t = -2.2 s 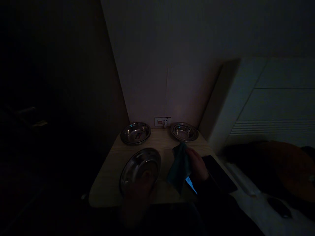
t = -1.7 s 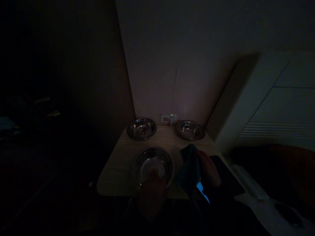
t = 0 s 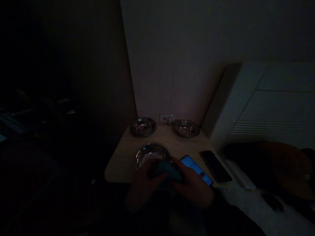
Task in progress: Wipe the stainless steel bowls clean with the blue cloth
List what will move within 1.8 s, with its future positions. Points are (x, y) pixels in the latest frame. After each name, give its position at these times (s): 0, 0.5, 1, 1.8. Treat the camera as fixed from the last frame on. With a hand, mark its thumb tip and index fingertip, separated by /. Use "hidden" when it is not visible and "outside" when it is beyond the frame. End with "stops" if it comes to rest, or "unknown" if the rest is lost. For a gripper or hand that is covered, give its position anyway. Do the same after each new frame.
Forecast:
blue cloth: (166, 173) (169, 171) (167, 176) (170, 188)
left hand: (165, 172)/(162, 161) (162, 177)/(159, 163) (156, 169)/(155, 162) (161, 180)/(159, 169)
right hand: (172, 184)/(169, 157) (172, 175)/(171, 155) (170, 175)/(168, 159) (167, 176)/(164, 168)

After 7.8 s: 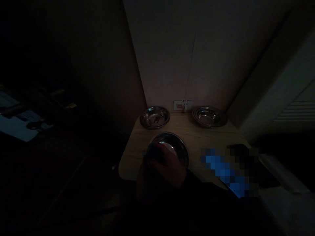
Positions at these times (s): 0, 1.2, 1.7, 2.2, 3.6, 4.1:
blue cloth: (155, 155) (167, 167) (158, 164) (163, 168) (157, 157) (155, 159)
right hand: (151, 160)/(151, 146) (170, 188)/(161, 173) (158, 176)/(158, 163) (163, 187)/(160, 183) (154, 171)/(150, 165) (154, 174)/(149, 170)

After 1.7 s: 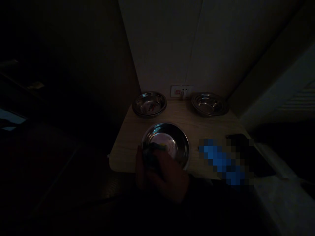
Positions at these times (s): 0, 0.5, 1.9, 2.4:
blue cloth: (153, 156) (158, 160) (152, 149) (150, 150)
right hand: (152, 169)/(152, 155) (158, 180)/(155, 176) (148, 164)/(144, 156) (148, 166)/(143, 162)

